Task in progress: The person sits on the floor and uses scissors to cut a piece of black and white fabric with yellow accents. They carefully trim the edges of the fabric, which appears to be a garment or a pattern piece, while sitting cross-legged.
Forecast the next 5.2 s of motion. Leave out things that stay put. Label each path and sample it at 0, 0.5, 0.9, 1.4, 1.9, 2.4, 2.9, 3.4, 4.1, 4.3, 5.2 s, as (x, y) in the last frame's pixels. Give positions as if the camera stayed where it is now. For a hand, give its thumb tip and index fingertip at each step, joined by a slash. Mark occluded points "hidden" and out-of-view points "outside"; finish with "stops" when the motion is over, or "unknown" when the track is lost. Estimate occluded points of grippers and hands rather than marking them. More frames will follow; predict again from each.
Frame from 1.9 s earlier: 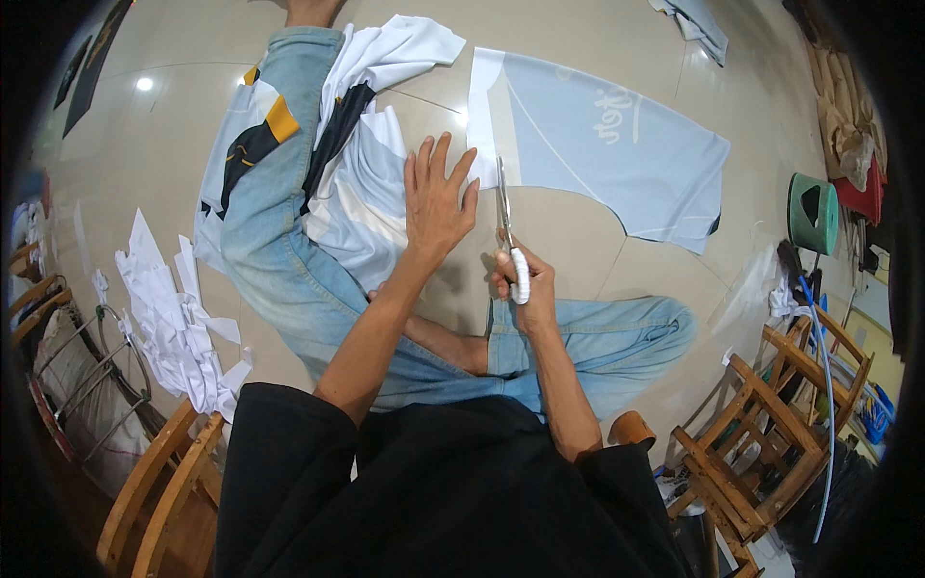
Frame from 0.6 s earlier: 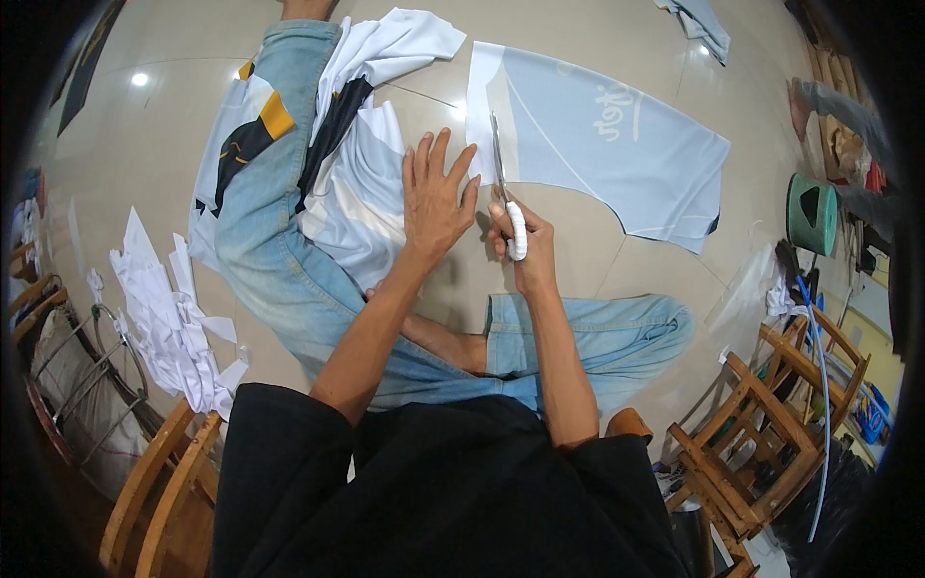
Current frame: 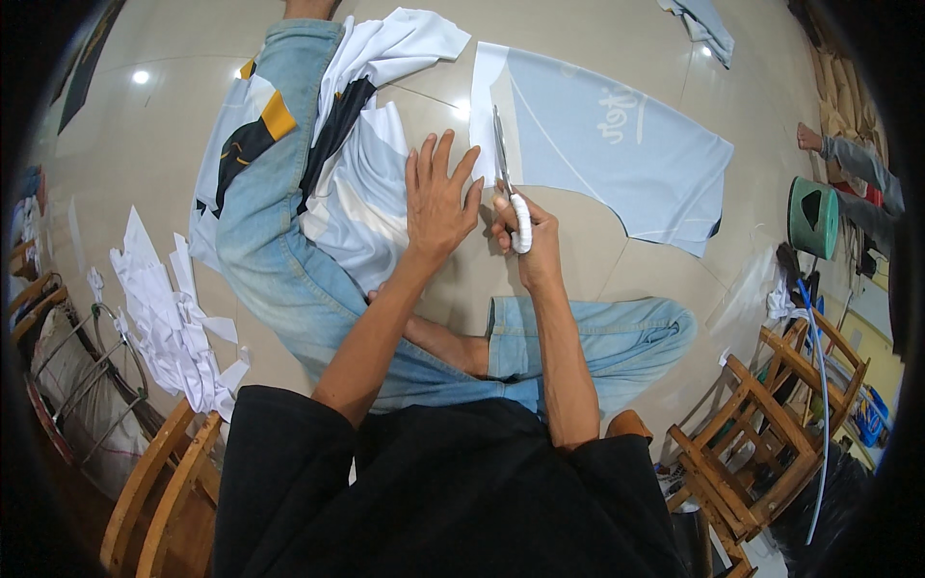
scissors with white-wrapped handle: (509, 188) (505, 161) (506, 154) (566, 193) (688, 190) (597, 231) (616, 234) (628, 216) (617, 210) (636, 212) (514, 252)
light blue fabric panel with lettering: (616, 147) (616, 147) (616, 147) (616, 147) (642, 173) (656, 178) (650, 172) (649, 180) (646, 176) (646, 173) (644, 165)
white fabric strip: (483, 120) (483, 120) (483, 120) (483, 120) (483, 120) (510, 192) (510, 191) (511, 194) (508, 189) (510, 188) (516, 185)
right hand: (496, 198)/(496, 185) (489, 172)/(491, 162) (491, 164)/(490, 156) (552, 213)/(573, 192) (668, 212)/(693, 202) (575, 256)/(602, 239) (591, 249)/(615, 238) (602, 230)/(628, 221) (596, 228)/(621, 217) (614, 227)/(642, 219) (506, 266)/(495, 245)

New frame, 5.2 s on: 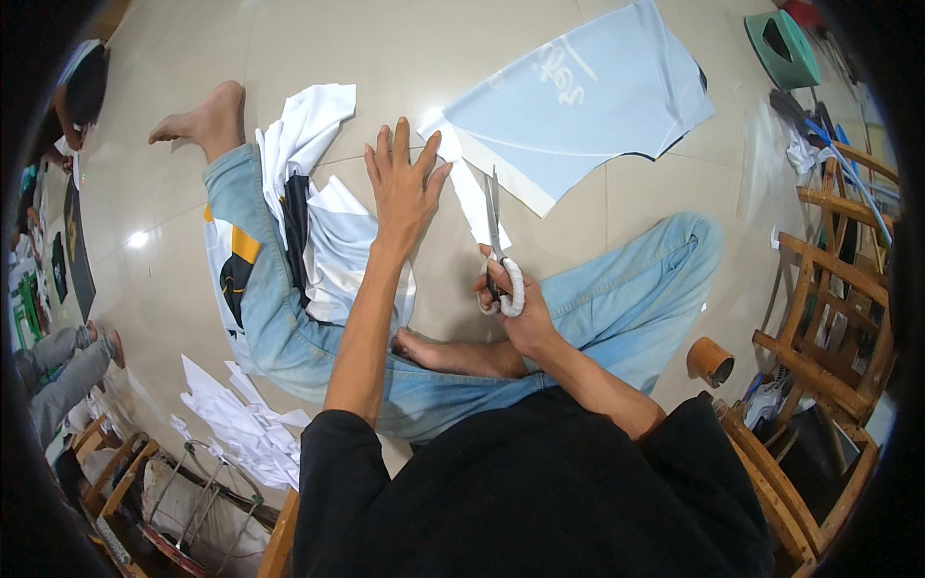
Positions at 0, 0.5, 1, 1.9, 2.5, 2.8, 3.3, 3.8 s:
scissors with white-wrapped handle: (497, 249) (464, 218) (469, 214) (487, 198) (492, 191) (488, 182) (484, 168) (480, 161)
right hand: (494, 267)/(480, 250) (454, 233)/(453, 219) (457, 231)/(461, 216) (482, 214)/(481, 200) (490, 211)/(487, 199) (486, 201)/(484, 191) (483, 188)/(483, 180) (481, 179)/(481, 175)

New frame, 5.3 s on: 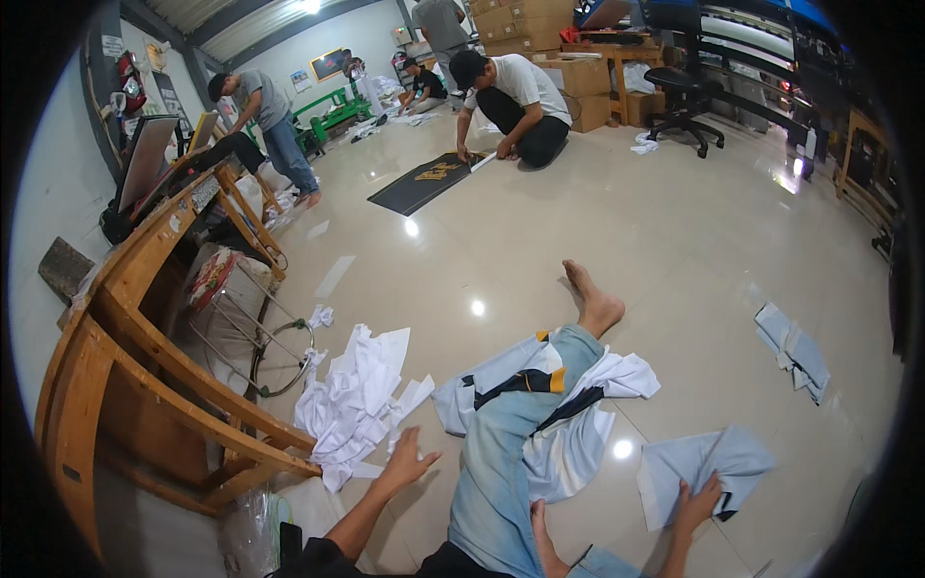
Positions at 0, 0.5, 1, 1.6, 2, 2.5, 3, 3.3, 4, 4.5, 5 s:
light blue fabric panel with lettering: (704, 470) (664, 539) (658, 517) (699, 518) (683, 464) (796, 482) stops
cut black, yellow and pale blue fabric pieces: (503, 381) (518, 353) (717, 449) (659, 494) (654, 497) (760, 507) stops
white fabric sheet with two black and yellow prints: (578, 419) (578, 419) (578, 419) (578, 419) (583, 416) (615, 464) (645, 500) (669, 471) (639, 475) (644, 467) (662, 474)
left hand: (444, 455)/(422, 426) (497, 329)/(507, 333) (789, 265)/(815, 234) (605, 561)/(611, 551) (572, 449)/(571, 421) (635, 494)/(623, 494) (570, 435)/(581, 426) (530, 373)/(538, 347) (565, 464)/(563, 433) (584, 476)/(587, 469) (534, 318)/(534, 323)
right hand: (687, 487)/(719, 474) (697, 544)/(692, 534) (692, 532)/(692, 520) (686, 534)/(691, 519) (673, 500)/(695, 483) (696, 514)/(715, 502) (716, 530)/(710, 513) (766, 504)/(763, 489) (678, 537)/(701, 527) (692, 468)/(695, 469) unknown

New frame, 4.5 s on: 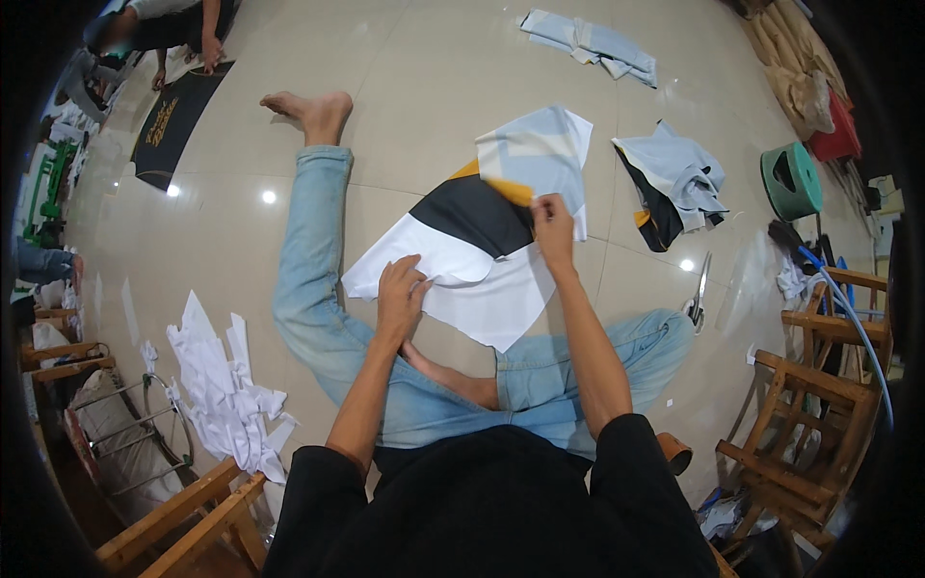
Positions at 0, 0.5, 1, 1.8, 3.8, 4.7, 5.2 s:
scissors with white-wrapped handle: (699, 296) (699, 296) (699, 296) (699, 296) (704, 302) (560, 269) (555, 274)
white fabric sheet with two black and yellow prints: (484, 231) (498, 247) outside (455, 144) (408, 191) (402, 198) (399, 200)
left hand: (428, 284)/(424, 275) (211, 196)/(220, 199) unknown
right hand: (539, 204)/(544, 203) (764, 248)/(765, 224) (822, 124)/(816, 110) (587, 229)/(592, 217) (692, 300)/(702, 307) (576, 286)/(570, 271) (575, 290)/(568, 278)

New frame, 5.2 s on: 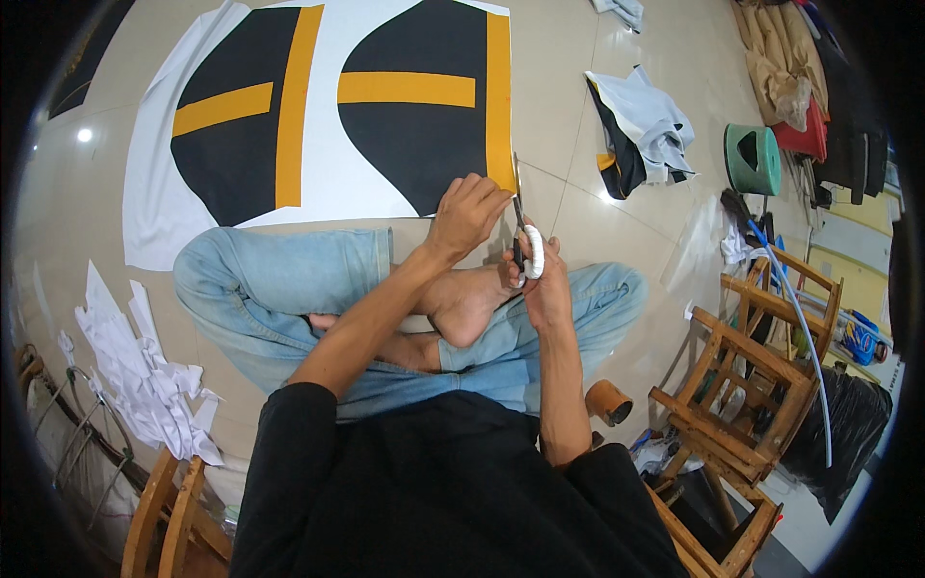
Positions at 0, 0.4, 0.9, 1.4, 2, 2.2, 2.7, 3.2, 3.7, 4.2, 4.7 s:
scissors with white-wrapped handle: (522, 223) (520, 224) (520, 226) (523, 222) (517, 222) (517, 223) (580, 184) (564, 200) (559, 198) stops
white fabric sheet with two black and yellow prints: (321, 116) (323, 117) (323, 117) (322, 117) (324, 116) (323, 118) (350, 104) (361, 98) stops
left hand: (505, 204)/(508, 194) (503, 203)/(506, 195) (501, 201)/(503, 194) (499, 196)/(502, 183) (501, 199)/(506, 187) (501, 198)/(506, 186) (542, 170)/(543, 159) (540, 178)/(540, 168) stops
right hand: (534, 236)/(523, 219) (523, 240)/(520, 220) (520, 244)/(517, 223) (543, 233)/(521, 217) (516, 238)/(514, 217) (516, 239)/(514, 218) (587, 199)/(576, 183) (562, 220)/(556, 203) (551, 215)/(552, 197) (547, 220)/(550, 200) (546, 221)/(551, 201)

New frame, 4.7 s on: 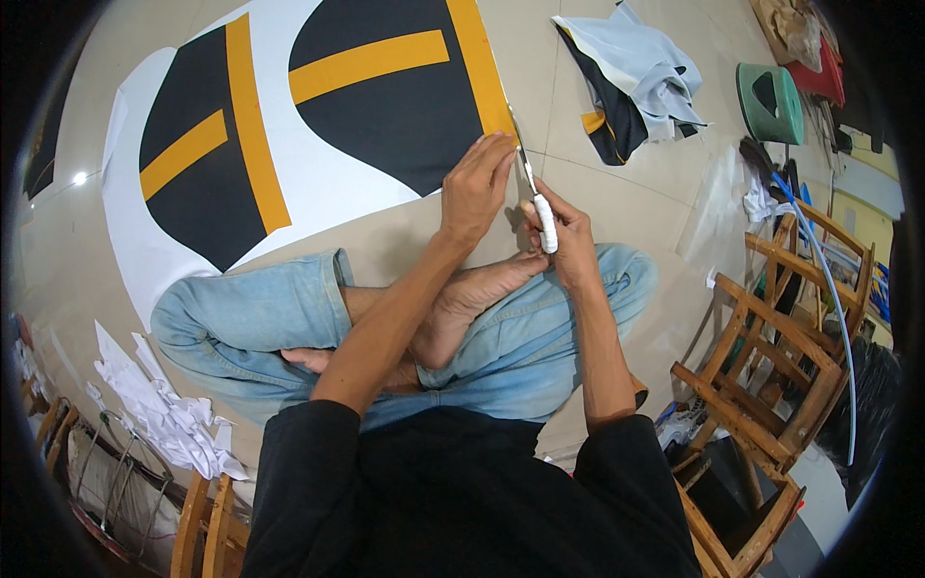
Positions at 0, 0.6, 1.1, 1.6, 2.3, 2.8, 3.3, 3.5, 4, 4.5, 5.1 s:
scissors with white-wrapped handle: (532, 185) (536, 177) (528, 161) (525, 158) (524, 146) (522, 148) (520, 127) (519, 121) (517, 124) (514, 111) (523, 99)
right hand: (523, 208)/(531, 179) (534, 196)/(533, 175) (522, 179)/(523, 158) (518, 177)/(523, 155) (522, 162)/(521, 144) (515, 166)/(518, 144) (516, 139)/(515, 124) (513, 137)/(514, 121) (510, 139)/(513, 121) (508, 122)/(511, 110) (529, 109)/(518, 110)

